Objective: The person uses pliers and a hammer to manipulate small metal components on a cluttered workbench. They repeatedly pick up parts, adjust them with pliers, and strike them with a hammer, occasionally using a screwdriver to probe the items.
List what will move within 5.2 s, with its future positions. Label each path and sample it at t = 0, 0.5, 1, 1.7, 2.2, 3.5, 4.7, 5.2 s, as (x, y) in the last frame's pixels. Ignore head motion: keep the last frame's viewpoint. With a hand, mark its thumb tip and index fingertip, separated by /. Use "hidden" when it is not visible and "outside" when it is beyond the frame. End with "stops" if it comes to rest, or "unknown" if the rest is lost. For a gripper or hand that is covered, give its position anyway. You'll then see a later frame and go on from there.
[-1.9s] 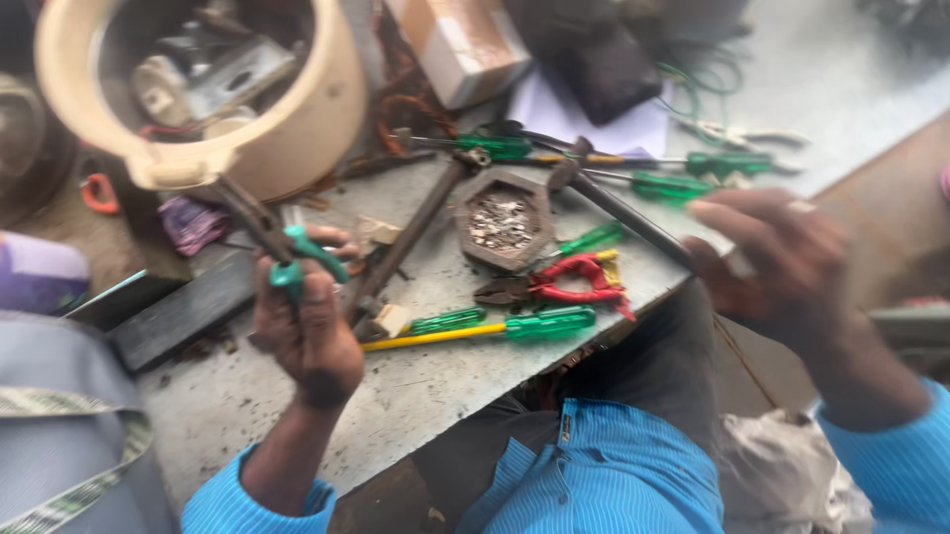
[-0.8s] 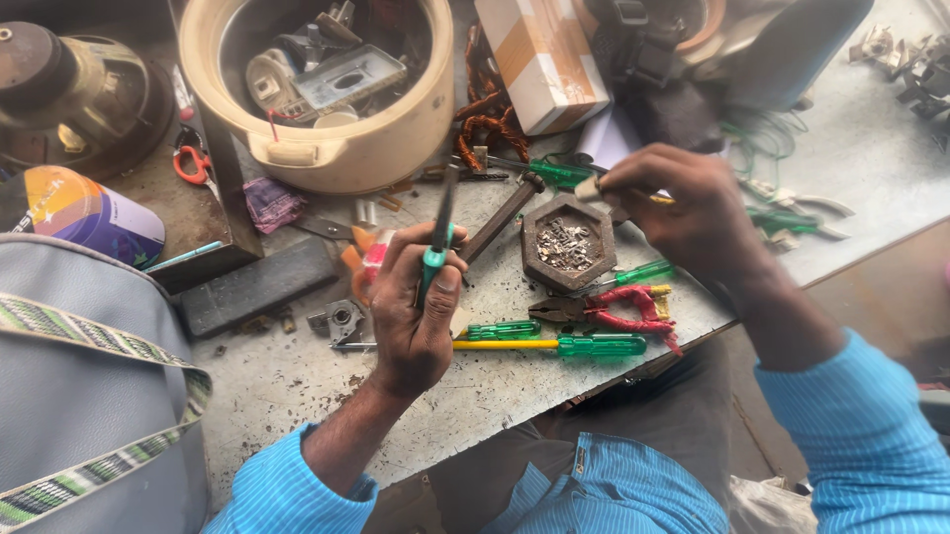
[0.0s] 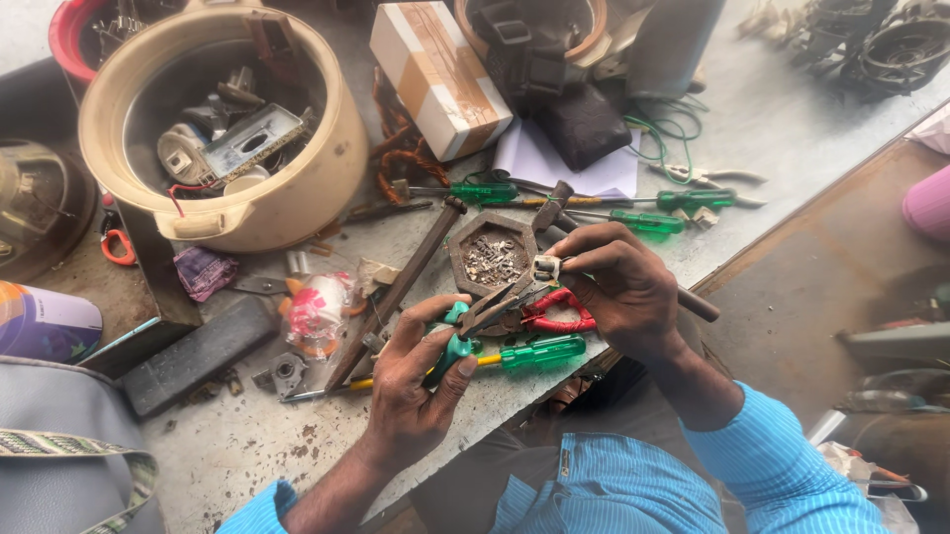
teal-handled needle-nose pliers: (463, 326) (467, 320) (470, 320) (476, 323) (451, 326) (443, 323) (433, 320) (432, 316)
claw hammer: (597, 239) (597, 239) (597, 239) (597, 239) (597, 239) (604, 223) (538, 271) (530, 283)
small white switch block: (546, 268) (550, 261) (562, 266) (566, 270) (502, 267) stops
left hand: (475, 359)/(471, 332) (477, 348)/(479, 328) (478, 345)/(486, 332) (481, 349)/(489, 339) (460, 352)/(472, 337) (451, 351)/(467, 337) (441, 345)/(455, 334) (438, 343)/(451, 327)
right hand: (563, 281)/(568, 270) (563, 281)/(572, 269) (573, 281)/(581, 262) (571, 290)/(575, 258) (504, 276)/(501, 264) (669, 256)/(646, 218) (645, 298)/(576, 247) (642, 317)/(571, 264)

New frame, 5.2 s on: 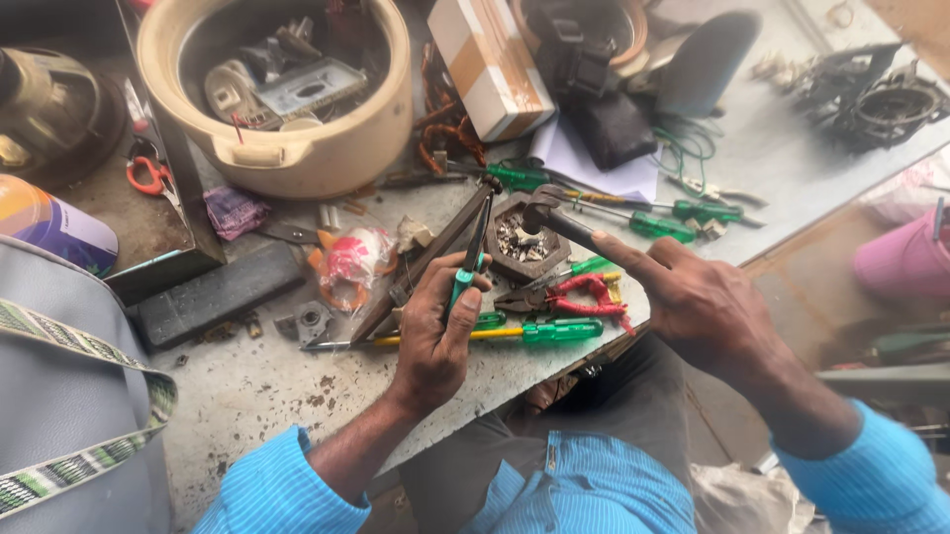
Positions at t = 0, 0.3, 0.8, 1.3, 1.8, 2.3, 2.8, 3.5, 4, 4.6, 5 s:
claw hammer: (582, 234) (582, 237) (614, 220) (587, 248) (611, 241) (648, 230) (594, 249) (672, 226) (660, 192) (627, 188) (627, 188)
right hand: (659, 295)/(601, 237) (656, 298)/(601, 244) (677, 286)/(633, 227) (639, 307)/(593, 252) (657, 303)/(618, 247) (663, 298)/(651, 237) (632, 310)/(594, 257) (669, 284)/(664, 233) (653, 235)/(666, 204) (583, 239)/(585, 227) (541, 229)/(543, 218)

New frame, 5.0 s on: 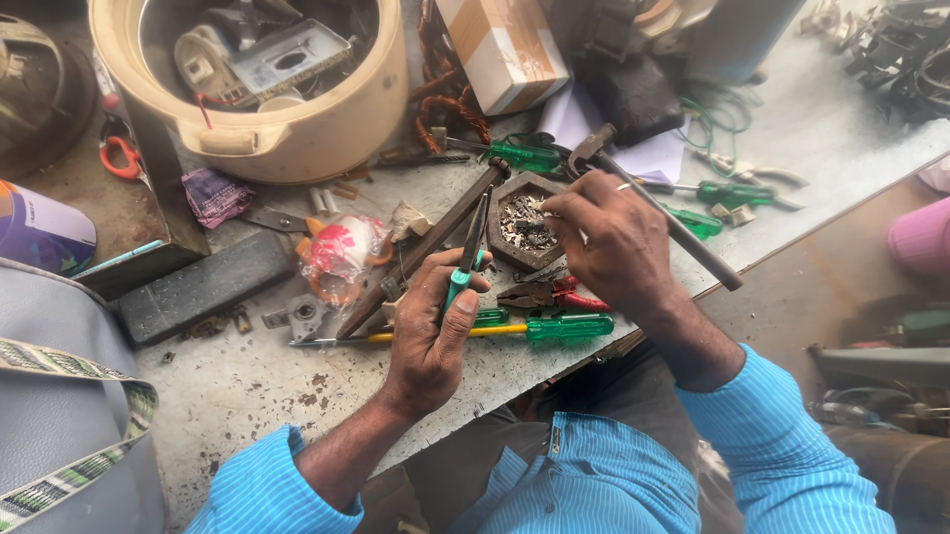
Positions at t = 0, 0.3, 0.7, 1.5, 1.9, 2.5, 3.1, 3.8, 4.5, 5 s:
teal-handled needle-nose pliers: (465, 267) (464, 268) (465, 268) (456, 282) (471, 301) (452, 293) (469, 302) (453, 288) (438, 278) (441, 280)
left hand: (471, 295)/(484, 286) (473, 294)/(486, 287) (474, 292)/(485, 283) (500, 305)/(489, 289) (496, 307)/(484, 297) (493, 306)/(480, 293) (514, 327)/(485, 298) (493, 310)/(481, 306) (486, 303)/(473, 296) (481, 301)/(471, 297)
right hand: (548, 219)/(550, 206) (541, 227)/(547, 217) (553, 217)/(546, 210) (508, 305)/(504, 286) (509, 305)/(500, 292) (513, 309)/(512, 291) (514, 306)/(518, 286) (508, 318)/(509, 299) (535, 280)/(538, 269) (558, 216)/(561, 212)

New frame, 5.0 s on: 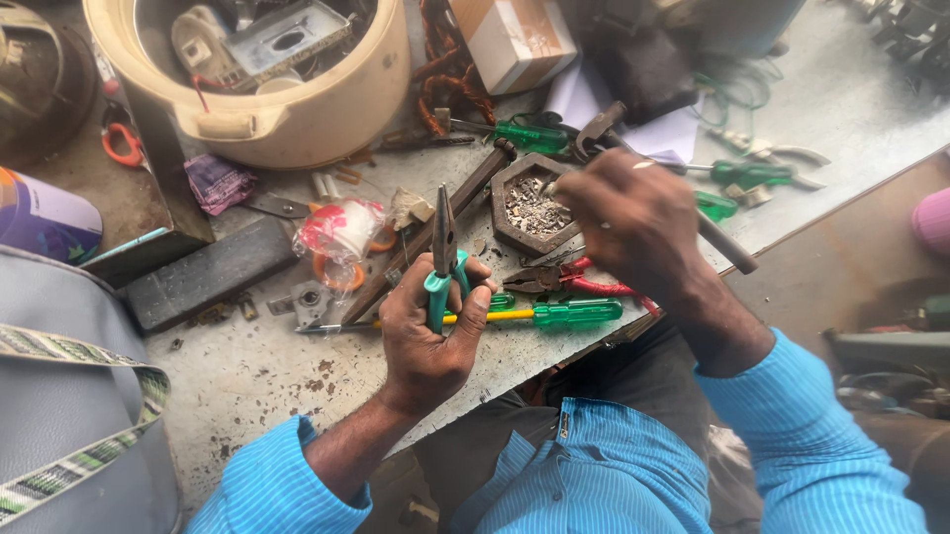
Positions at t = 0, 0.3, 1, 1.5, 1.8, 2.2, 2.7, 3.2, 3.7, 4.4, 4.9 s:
teal-handled needle-nose pliers: (444, 267) (446, 269) (446, 271) (447, 270) (432, 277) (435, 282) (439, 288) (443, 293) (457, 289) (450, 285) (448, 281)
claw hammer: (690, 217) (690, 217) (690, 217) (690, 217) (690, 217) (690, 217) (690, 217) (675, 180) (673, 150) (594, 183) (620, 172)
left hand: (485, 288)/(474, 283) (485, 289)/(475, 282) (486, 292)/(472, 299) (484, 292)/(463, 309) (464, 299)/(454, 291) unknown
right hand: (563, 199)/(567, 195) (554, 185)/(554, 171) (553, 192)/(556, 179) (569, 185)/(577, 179) (702, 237)/(711, 226) outside outside (693, 242)/(717, 210) (693, 214)/(688, 164) (666, 248)/(619, 189) (684, 251)/(636, 186)

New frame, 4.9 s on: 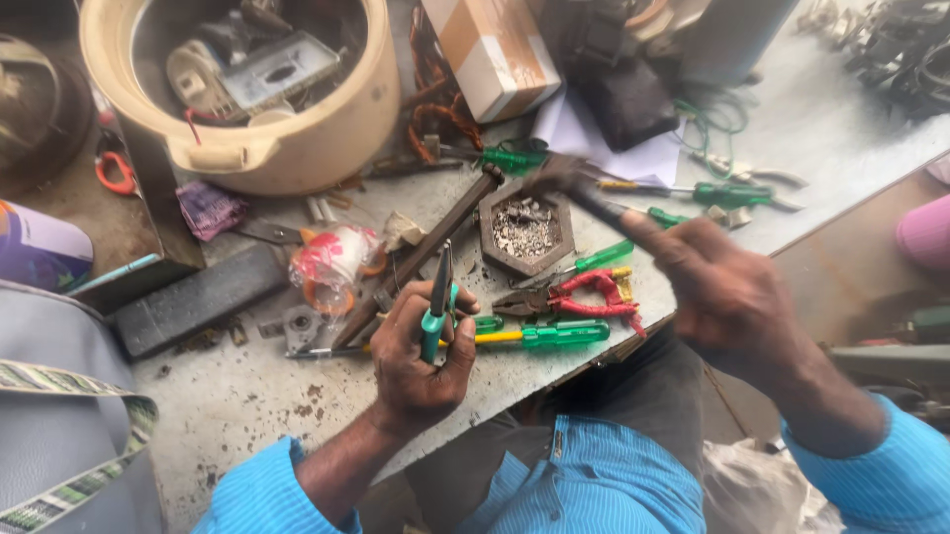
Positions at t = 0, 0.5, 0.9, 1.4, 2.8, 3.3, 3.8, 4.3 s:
claw hammer: (601, 208) (580, 228) (584, 214) (616, 202) (642, 214) stops
small metal terminal piece: hidden hidden hidden hidden hidden (535, 189) (517, 276) (481, 306)
right hand: (668, 277)/(620, 216) (656, 283)/(612, 225) (653, 272)/(611, 218) (658, 262)/(627, 206) (535, 214)/(542, 205) (534, 214)/(532, 204) (524, 289)/(520, 262) (497, 323)/(489, 302)

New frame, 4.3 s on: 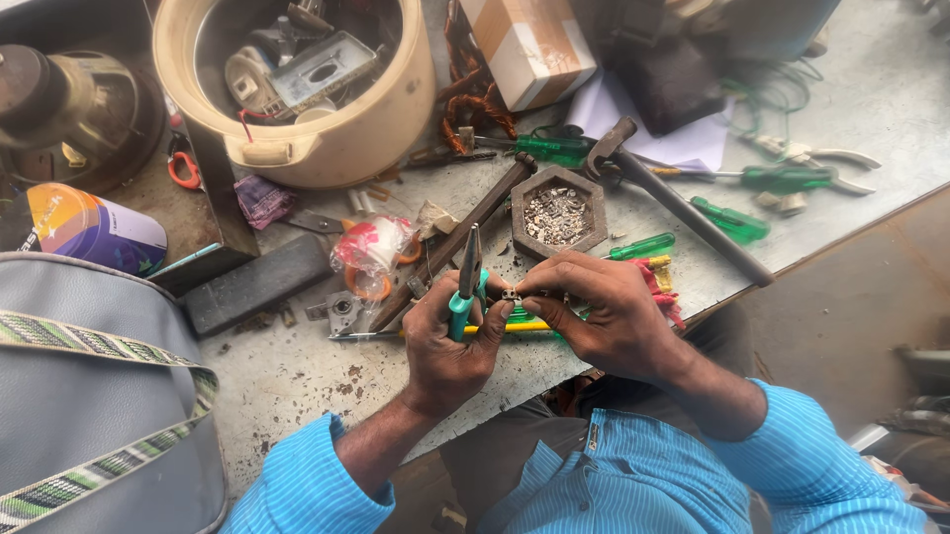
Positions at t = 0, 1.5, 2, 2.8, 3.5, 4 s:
teal-handled needle-nose pliers: (466, 289) (465, 285) (460, 282) (455, 281) (434, 266) (421, 268)
small metal terminal piece: (512, 294) (510, 295) (511, 294) (503, 295) (494, 283) (484, 283)
short green-handled screwdriver: (623, 252) (623, 252) (623, 252) (623, 253) (595, 315) (530, 325)
left hand: (510, 306)/(481, 320) (509, 305)/(491, 304) (507, 305)/(483, 307) (501, 304)/(486, 290) (492, 297)/(459, 315) (483, 296)/(448, 313)
right hand: (528, 310)/(519, 290) (523, 303)/(526, 281) (519, 296)/(522, 283) (649, 243)/(637, 228) (645, 349)/(617, 298) (580, 392)/(549, 329)

